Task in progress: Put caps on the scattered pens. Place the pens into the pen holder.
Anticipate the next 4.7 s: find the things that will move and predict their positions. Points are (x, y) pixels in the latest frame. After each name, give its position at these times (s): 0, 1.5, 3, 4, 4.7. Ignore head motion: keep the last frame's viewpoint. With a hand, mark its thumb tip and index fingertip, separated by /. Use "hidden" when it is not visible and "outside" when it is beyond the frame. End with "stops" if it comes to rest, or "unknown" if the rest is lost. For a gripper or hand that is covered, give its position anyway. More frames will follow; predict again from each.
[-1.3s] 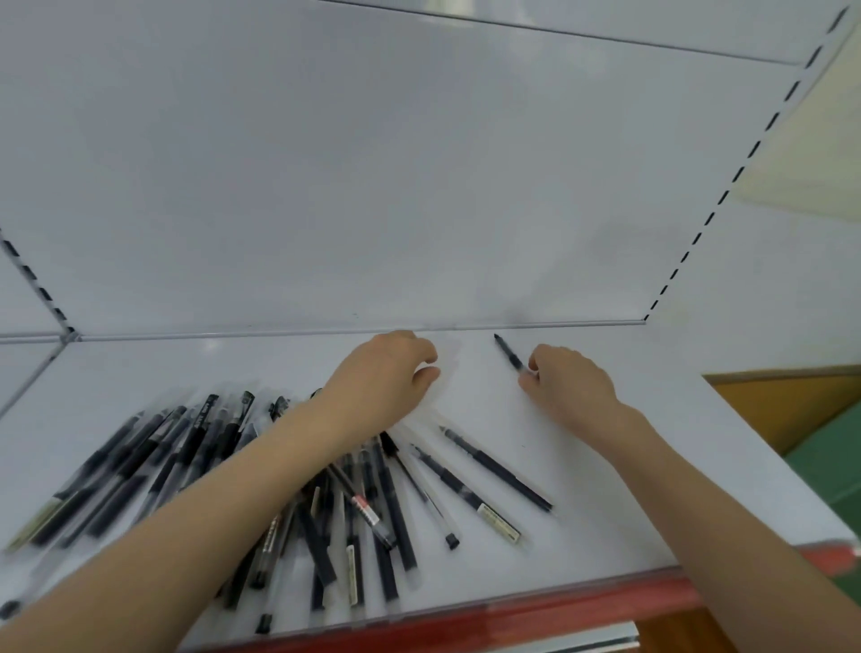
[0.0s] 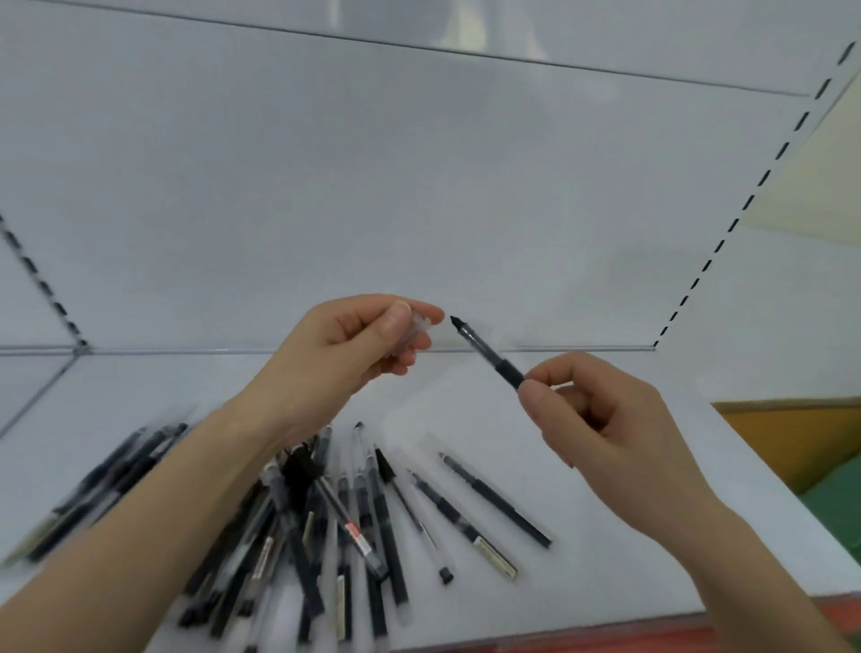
black pen with clear cap: (506, 369) (440, 414) (457, 491) (128, 500) hidden
clear pen cap: (414, 331) (389, 343) (416, 436) (138, 377) hidden
bunch of black pens: (343, 532) (343, 532) (325, 491) outside hidden
left hand: (410, 307)/(447, 319) (370, 317)/(381, 316) (338, 458)/(322, 451) (47, 541)/(48, 557) unknown
right hand: (521, 393)/(523, 400) (450, 428)/(449, 461) (425, 453)/(451, 466) (108, 465)/(96, 459) unknown

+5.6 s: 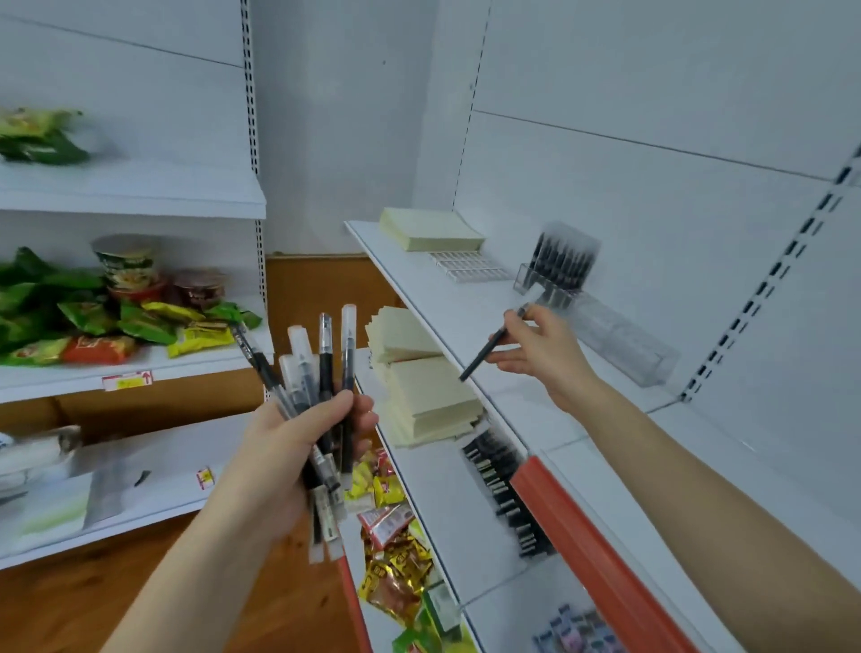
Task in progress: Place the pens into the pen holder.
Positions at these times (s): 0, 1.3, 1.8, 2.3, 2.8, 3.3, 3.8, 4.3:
black pen with clear cap: (496, 338) (597, 266) (584, 274) stops
clear pen cap: (535, 295) (622, 241) hidden hidden hidden hidden hidden hidden
bunch of black pens: (318, 417) (484, 251) (499, 247) (501, 257) (494, 256) (503, 259) (518, 271) (516, 270)
black pen with clear cap: hidden hidden (521, 244) (611, 245) (597, 275) (582, 262) (566, 247) (566, 247)
clear pen with black grip and clip: (326, 377) (489, 224) (506, 224) (513, 236) (511, 240) (523, 241) (651, 269) (637, 294)
left hand: (353, 392)/(363, 386) (502, 246)/(505, 238) (516, 245)/(519, 238) (525, 248)/(527, 254) (514, 254)/(516, 250) (527, 256)/(527, 255) (541, 270)/(544, 273) (541, 267)/(536, 269)
right hand: (505, 309)/(503, 323) (609, 247)/(611, 253) (591, 243)/(585, 254) (627, 222)/(627, 226) (610, 257)/(611, 257) (548, 235)/(542, 242) (681, 258)/(673, 267) (655, 286)/(653, 298)

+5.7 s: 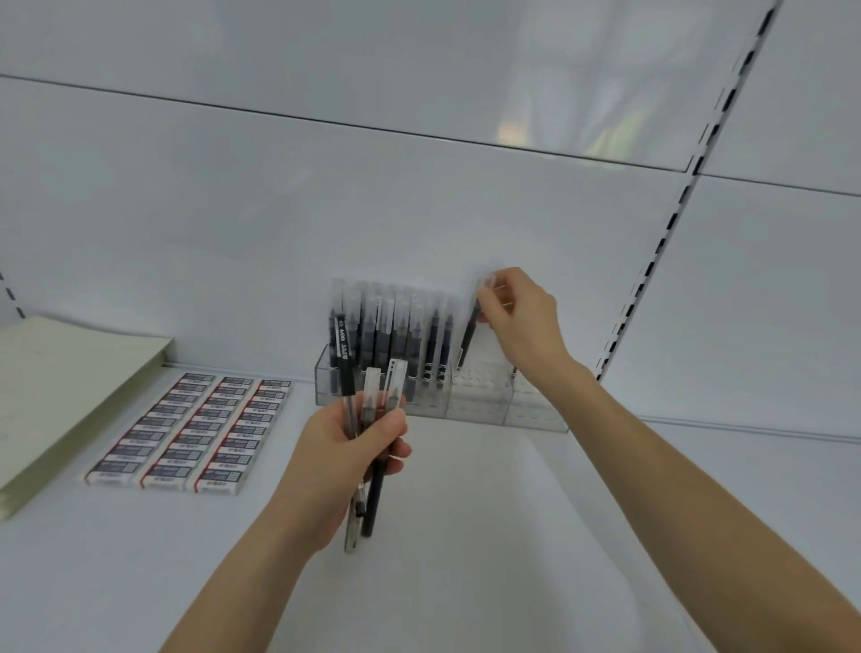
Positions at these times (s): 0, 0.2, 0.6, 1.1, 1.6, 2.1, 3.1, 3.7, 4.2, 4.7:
bunch of black pens: (366, 431) (368, 432) (399, 425) (369, 424) (371, 427) (404, 421) hidden hidden hidden hidden
black pen with clear cap: (472, 323) (462, 341) stops
black pen with clear cap: (383, 447) (392, 445) (424, 450) (500, 317) (476, 343) stops
black pen with clear cap: hidden hidden hidden (380, 415) (383, 428) (448, 403) (491, 346) stops
clear pen with black grip and clip: hidden hidden hidden hidden hidden (411, 411) (406, 388) (465, 391) (574, 323) (539, 344)
left hand: (401, 411)/(407, 410) (401, 405)/(412, 404) (434, 403)/(439, 405) (392, 400)/(390, 421) (397, 407)/(417, 396) (436, 410)/(450, 407) (412, 399)/(419, 396) (460, 403)/(470, 404) (456, 481)/(446, 448) (457, 479)/(445, 444)
right hand: (484, 285)/(482, 289) (461, 314)/(466, 322) (437, 373)/(436, 379) (517, 279)/(509, 277) (484, 313)/(483, 320) (483, 342)/(481, 350) (511, 323)/(503, 333) (477, 369)/(482, 371) (586, 296)/(595, 300) (543, 326)/(553, 330)

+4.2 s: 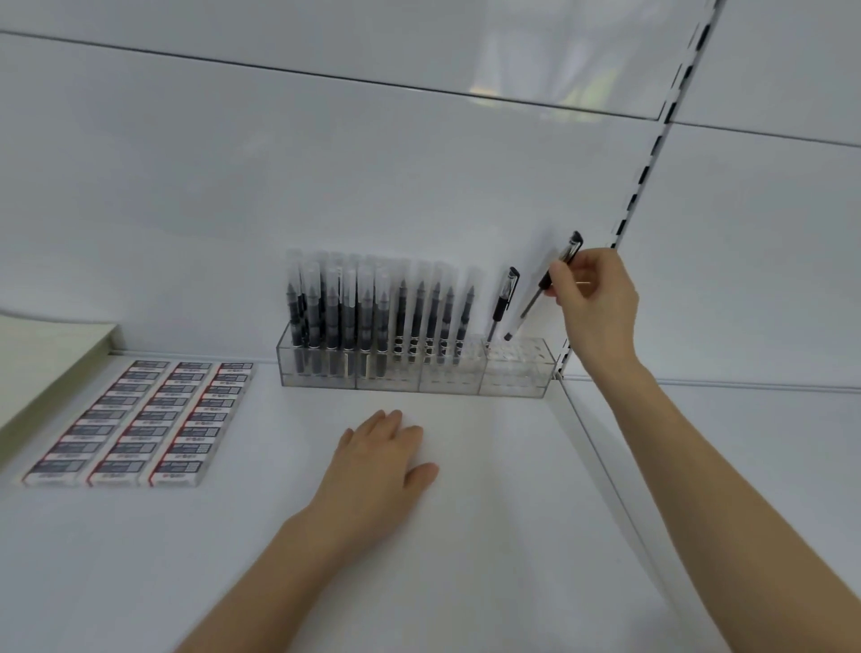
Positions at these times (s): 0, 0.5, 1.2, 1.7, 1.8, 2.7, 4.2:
clear pen with black grip and clip: (543, 285) (516, 310) stops
left hand: (431, 454)/(421, 422) (432, 452)/(419, 418) (634, 588)/(581, 525) outside outside outside outside
right hand: (558, 258)/(567, 262) (516, 292)/(526, 295) (839, 546)/(848, 509) outside outside outside outside

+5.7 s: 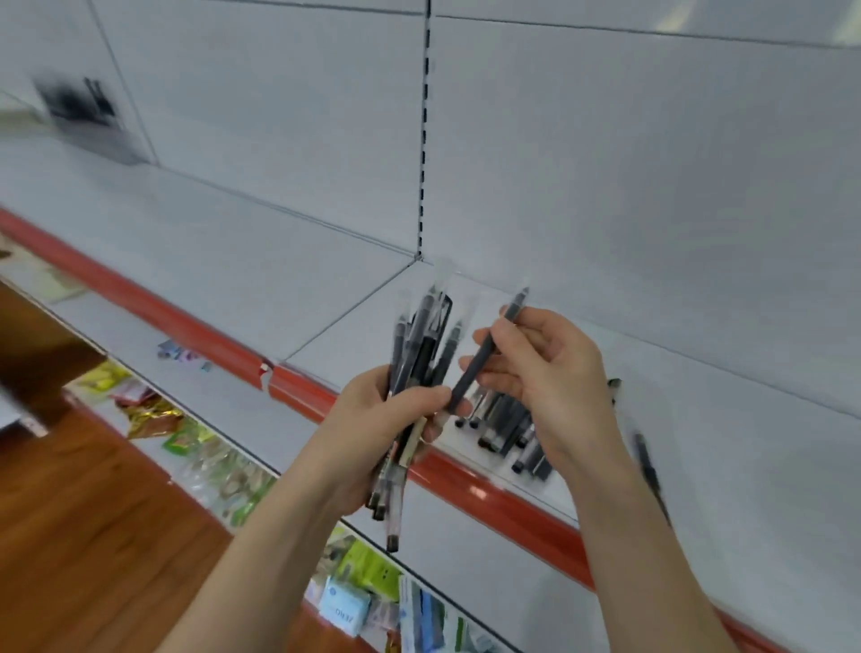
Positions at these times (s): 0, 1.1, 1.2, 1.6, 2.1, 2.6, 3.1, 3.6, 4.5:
bunch of black pens: (408, 404) outside outside outside outside outside outside outside outside
black pen with clear cap: (484, 350) outside (2, 212) (25, 151) (31, 111) (24, 80) (55, 95) (38, 87) hidden
black pen with clear cap and pale label: hidden hidden hidden hidden outside outside outside (3, 99) (42, 74)
left hand: (451, 392)/(454, 396) outside outside outside outside outside outside outside/(5, 99) outside
right hand: (494, 319)/(491, 308) outside outside outside (26, 86)/(29, 90) (67, 70)/(64, 73) (87, 87)/(92, 96) (100, 95)/(94, 109) (44, 57)/(38, 53)

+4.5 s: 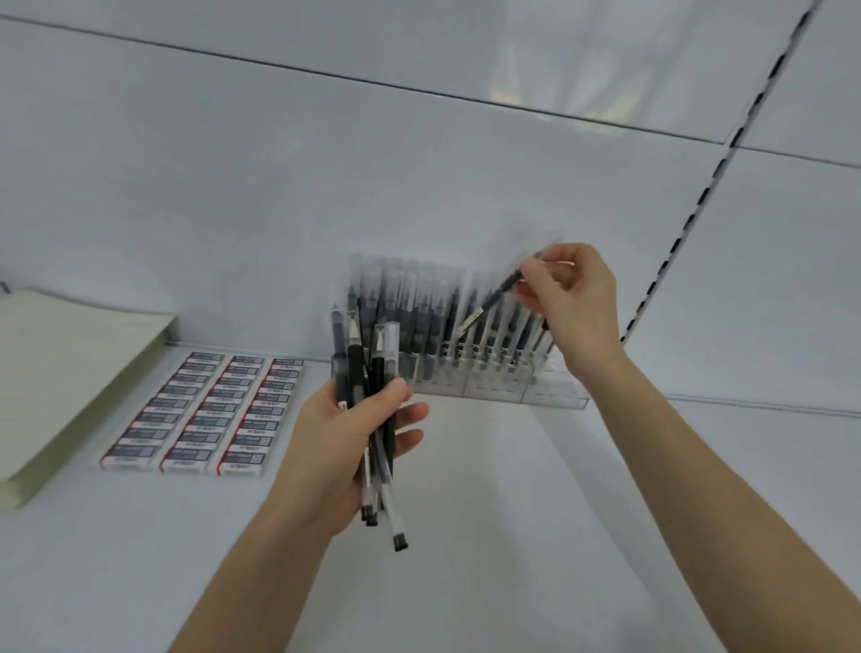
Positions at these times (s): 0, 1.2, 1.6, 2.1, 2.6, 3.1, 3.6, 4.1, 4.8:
bunch of black pens: (370, 417) (368, 413) (361, 422) (420, 413) (453, 406) (449, 413) (455, 419) (483, 415) (472, 408)
black pen with clear cap and pale label: (390, 390) (510, 292) (469, 324) hidden hidden hidden hidden hidden hidden
clear pen with black grip and clip: hidden (392, 383) (399, 386) (464, 385) (630, 312) (594, 297) (577, 326) (591, 326) (591, 326)
clear pen with black grip and clip: hidden hidden hidden hidden hidden hidden (470, 452) (507, 459) (621, 309)
left hand: (406, 379)/(407, 374) (402, 371)/(410, 375) (399, 392)/(399, 382) (463, 386)/(464, 380) (490, 372)/(485, 392) (479, 387)/(488, 402) (487, 395)/(491, 391) (523, 400)/(525, 390) (501, 399)/(507, 396)
right hand: (528, 259)/(540, 255) (548, 248)/(540, 256) (478, 282)/(477, 301) (476, 337)/(469, 352) (662, 283)/(660, 291) (601, 267)/(599, 273) (581, 304)/(579, 308) (532, 364)/(542, 377) (659, 267)/(647, 268)

